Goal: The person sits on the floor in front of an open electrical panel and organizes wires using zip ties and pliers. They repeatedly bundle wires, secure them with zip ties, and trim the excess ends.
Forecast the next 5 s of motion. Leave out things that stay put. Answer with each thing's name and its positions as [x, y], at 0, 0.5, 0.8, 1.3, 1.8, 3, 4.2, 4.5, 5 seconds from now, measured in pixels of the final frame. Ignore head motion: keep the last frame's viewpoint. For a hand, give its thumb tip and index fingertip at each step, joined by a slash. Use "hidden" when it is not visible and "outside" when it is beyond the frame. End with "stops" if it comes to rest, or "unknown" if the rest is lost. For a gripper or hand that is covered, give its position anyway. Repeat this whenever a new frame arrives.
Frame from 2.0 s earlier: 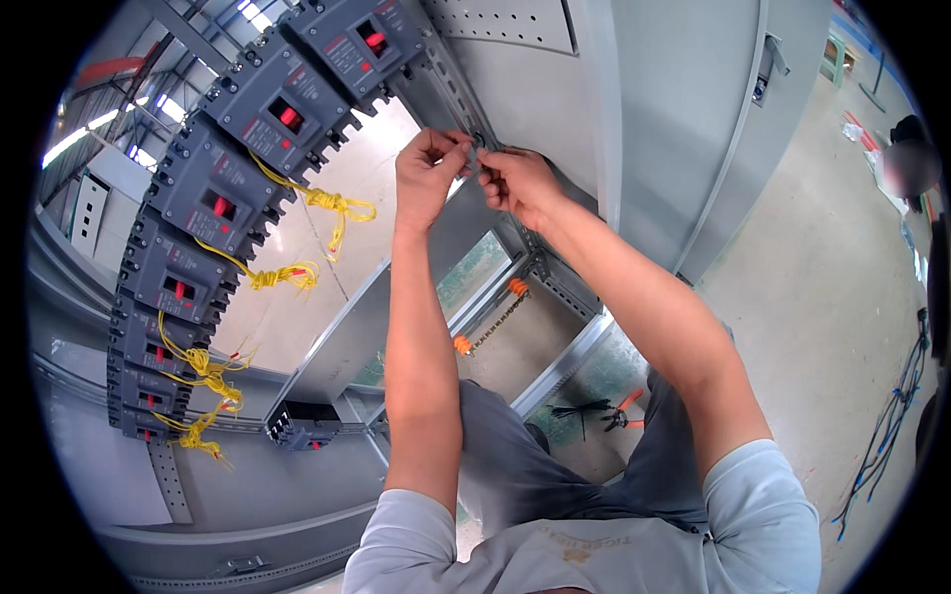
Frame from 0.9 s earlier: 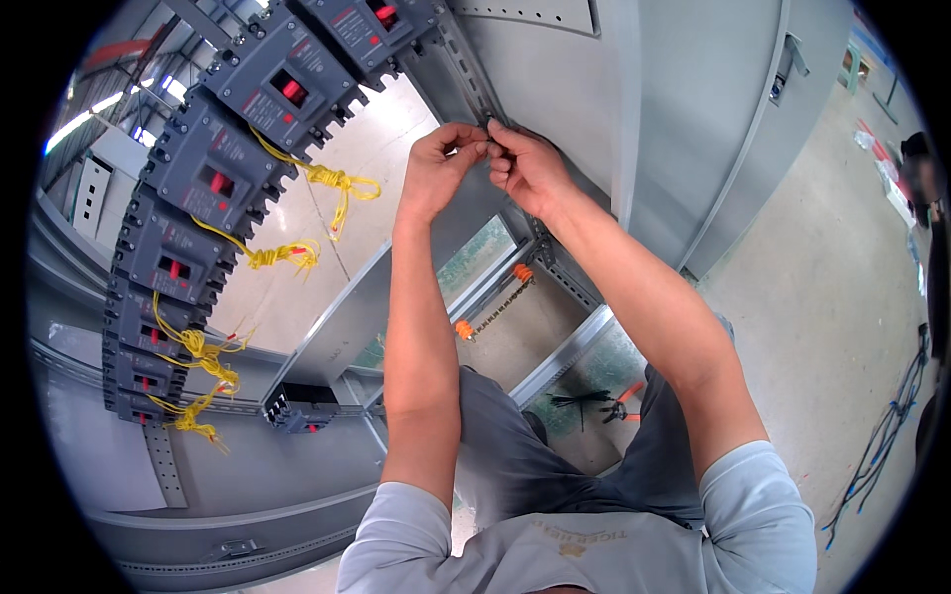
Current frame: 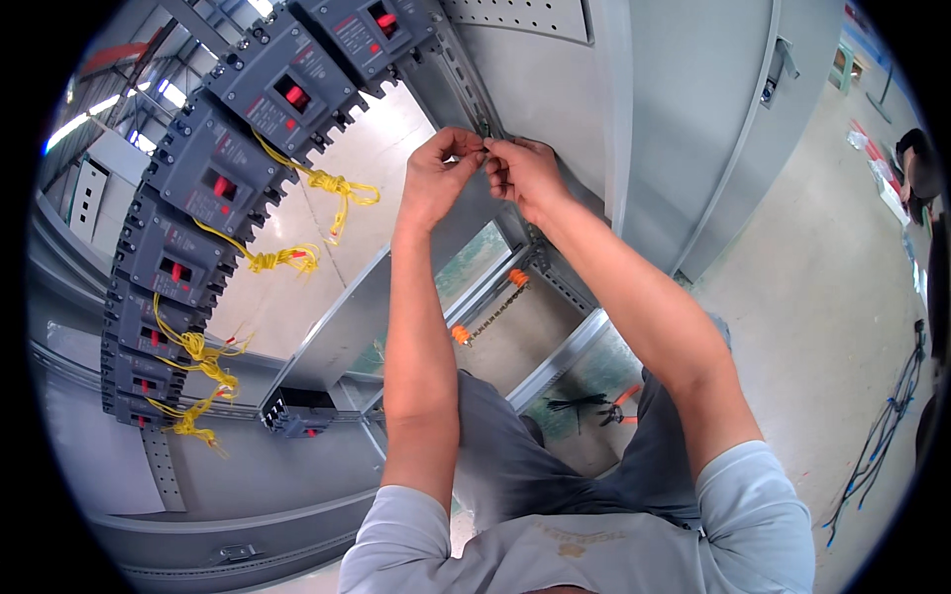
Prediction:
black zip tie: [486, 150] [488, 153] [488, 144] [493, 148] [485, 152] hidden hidden hidden [458, 163]
left hand: [481, 156]/[477, 146] [482, 158]/[479, 151] [483, 159]/[481, 152] [479, 154]/[481, 147] [476, 148]/[475, 144] [427, 145]/[432, 147] [488, 315]/[483, 307] [554, 386]/[566, 376] [584, 414]/[577, 417]
right hand: [489, 139]/[493, 154] [490, 137]/[493, 153] [488, 149]/[492, 157] [499, 160]/[505, 154] [487, 198]/[494, 194] [467, 153]/[459, 165] [597, 406]/[599, 401] [586, 405]/[588, 398] [591, 388]/[594, 381]

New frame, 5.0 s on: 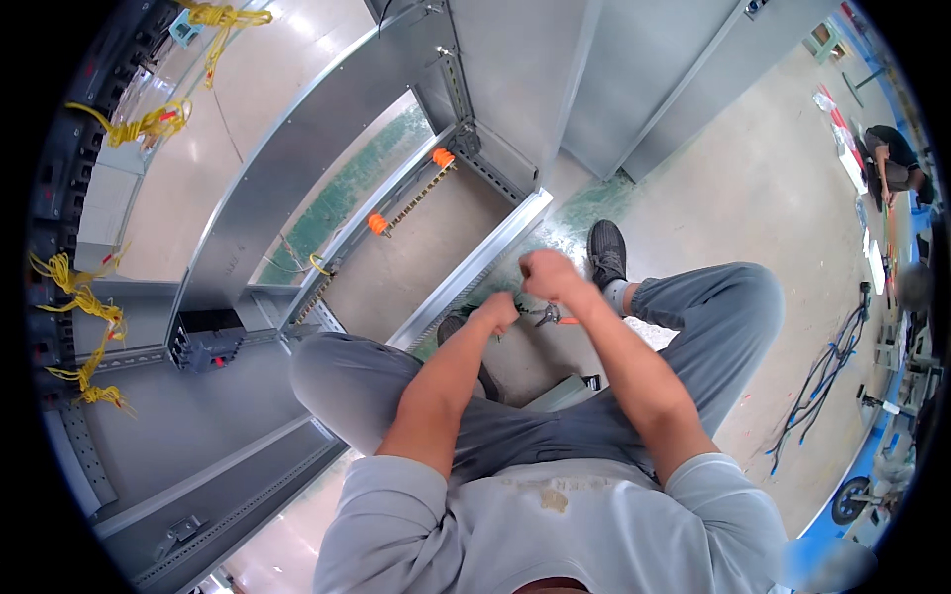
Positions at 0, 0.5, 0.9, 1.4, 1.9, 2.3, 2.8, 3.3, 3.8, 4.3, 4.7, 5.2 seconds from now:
black zip tie: hidden [526, 209] [522, 194] [496, 157] [493, 142] [471, 125] [451, 121] [454, 129] [456, 130] [459, 133] stops
bundle of black zip ties: [526, 310] [495, 306] stops
left hand: [518, 315]/[511, 318] [445, 128]/[436, 104] [456, 121]/[460, 99] [455, 123]/[459, 108] [449, 122]/[459, 108] [449, 119]/[456, 112] [435, 121]/[435, 114] [444, 127]/[447, 125] [446, 130]/[448, 128] [453, 128]/[454, 127] [455, 129]/[455, 125] [448, 117]/[446, 117]
right hand: [527, 283]/[530, 276] [526, 195]/[529, 217] [528, 189]/[526, 208] [509, 162]/[505, 178] [507, 151]/[500, 167] [486, 129]/[482, 146] [466, 124]/[463, 135] [466, 124]/[458, 135] [463, 124]/[458, 137] [456, 134]/[456, 138] [462, 136]/[463, 137] [464, 153]/[467, 157]

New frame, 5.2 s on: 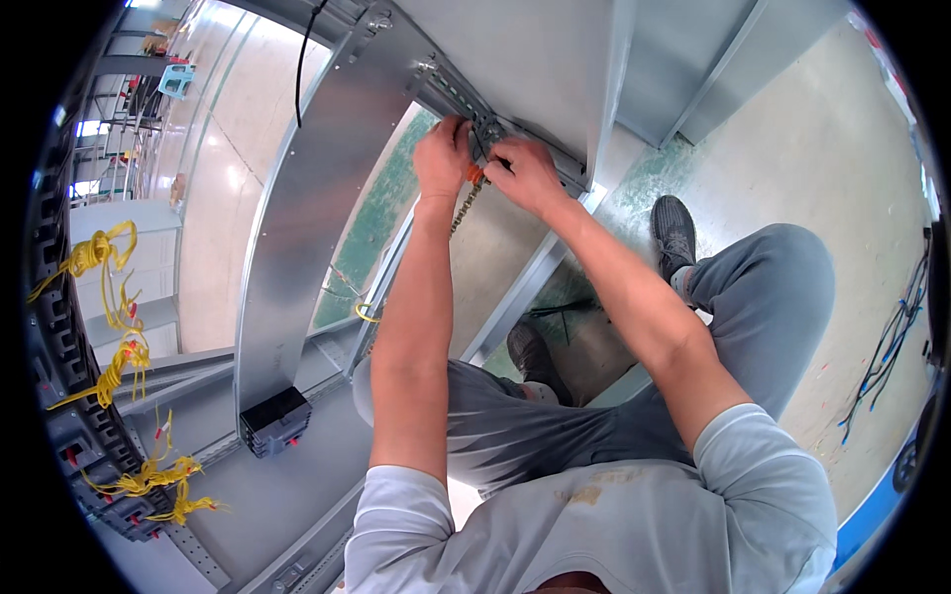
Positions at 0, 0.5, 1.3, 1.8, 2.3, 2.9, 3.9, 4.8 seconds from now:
black zip tie: [480, 148] [485, 134] hidden hidden [502, 143] stops
black zip tie: hidden hidden hidden hidden hidden [482, 290] [421, 299] [397, 289]
bundle of black zip ties: [560, 309] [560, 309] [560, 309] [576, 300] [550, 310] [530, 344] stops
left hand: [464, 123]/[462, 122] [470, 130]/[470, 124] [454, 229]/[442, 200] [522, 342]/[513, 322] [580, 312]/[580, 307] [388, 256]/[381, 249] [388, 267]/[388, 274] [376, 283]/[381, 273]
right hand: [493, 164]/[498, 166] [502, 129]/[499, 135] [555, 276]/[567, 283] [594, 298]/[594, 292] [575, 314]/[578, 309] [520, 290]/[522, 303] [442, 311]/[439, 318] [403, 293]/[402, 303]

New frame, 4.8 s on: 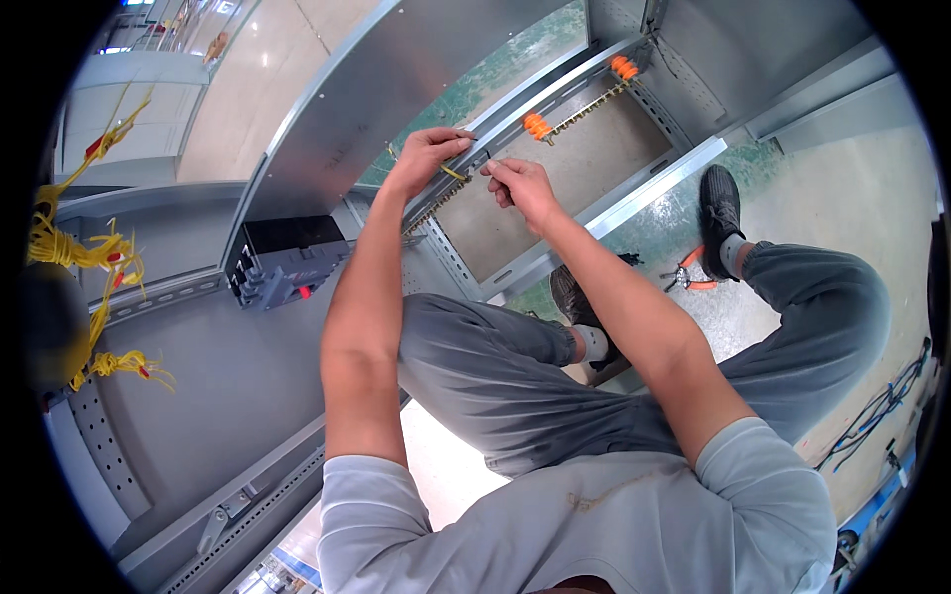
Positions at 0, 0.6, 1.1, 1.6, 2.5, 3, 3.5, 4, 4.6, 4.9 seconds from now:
left hand: [466, 141]/[471, 136] [474, 143]/[476, 138] [475, 143]/[478, 135] [474, 143]/[478, 137] [477, 156]/[473, 159] [481, 163]/[481, 157] [476, 167]/[474, 152] [487, 162]/[481, 140] [482, 143]/[471, 139] [482, 133]/[475, 135]
right hand: [493, 164]/[484, 176] [489, 155]/[478, 169] [491, 145]/[475, 160] [485, 145]/[482, 157] [503, 170]/[506, 178] [484, 140]/[479, 147] [504, 149]/[502, 151] [549, 153]/[545, 172] [686, 277]/[683, 262] [687, 279]/[683, 262]

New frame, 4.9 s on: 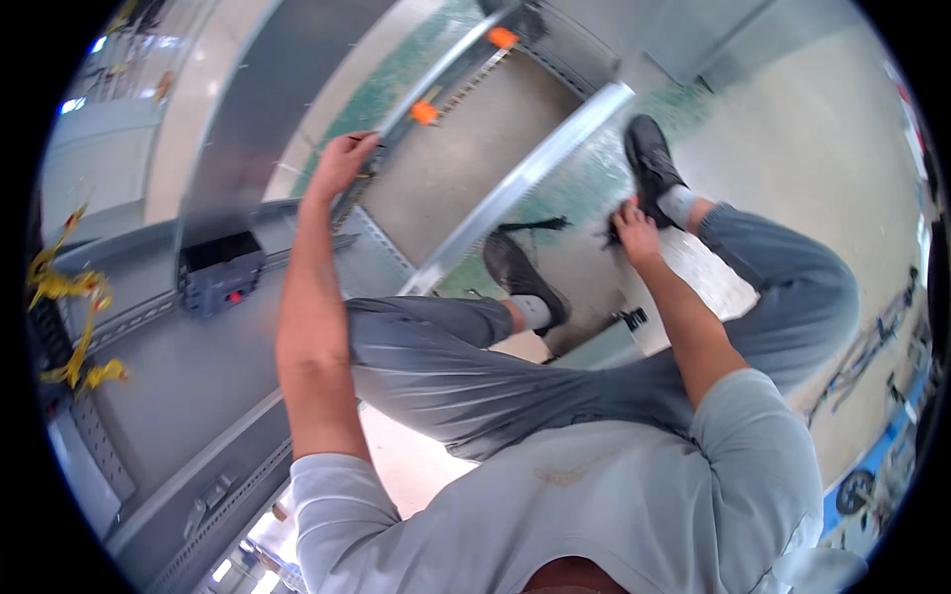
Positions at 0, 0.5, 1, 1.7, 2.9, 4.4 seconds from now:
orange-handled pliers: [617, 230] [598, 253] [425, 210] [369, 177] [555, 31] [518, 64]
left hand: [377, 138]/[375, 140] [341, 148]/[336, 148] [350, 163]/[346, 167] [346, 167]/[355, 168] [358, 137]/[343, 122] [451, 155]/[437, 123]
right hand: [625, 231]/[619, 216] [594, 258]/[602, 250] [435, 192]/[424, 210] [385, 162]/[377, 181] [550, 41]/[557, 46] [516, 74]/[541, 72]

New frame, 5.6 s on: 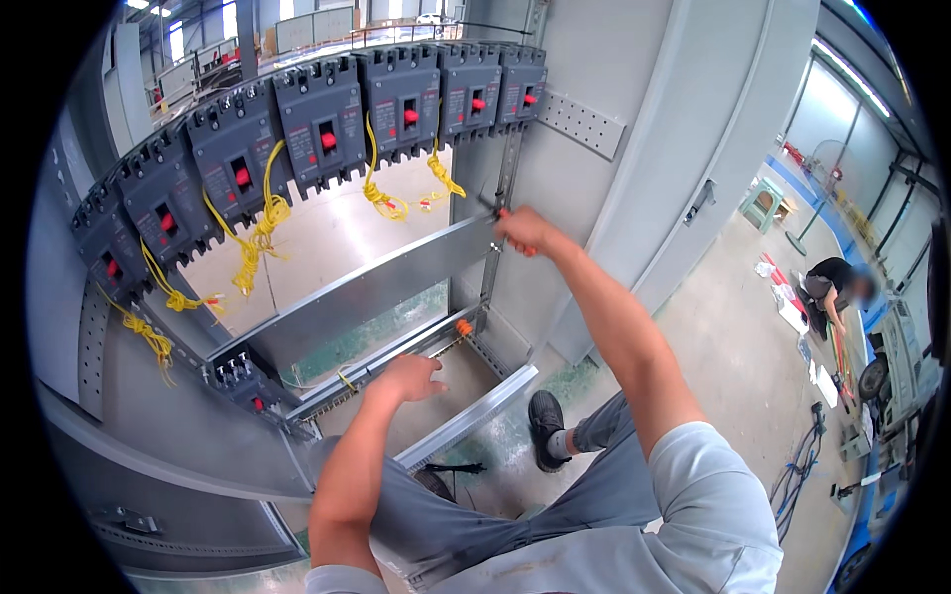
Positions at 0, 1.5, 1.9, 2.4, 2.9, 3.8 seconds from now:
orange-handled pliers: [504, 218] [546, 9] [536, 11] outside [547, 358] [654, 425]
left hand: [443, 389]/[438, 367] [485, 377]/[477, 362] [486, 378]/[477, 364] [481, 380]/[472, 365] [483, 426]/[476, 407] unknown
right hand: [497, 232]/[507, 238] [539, 24]/[534, 13] [538, 25]/[531, 15] [525, 36]/[537, 11] [541, 371]/[540, 362] [659, 425]/[632, 406]

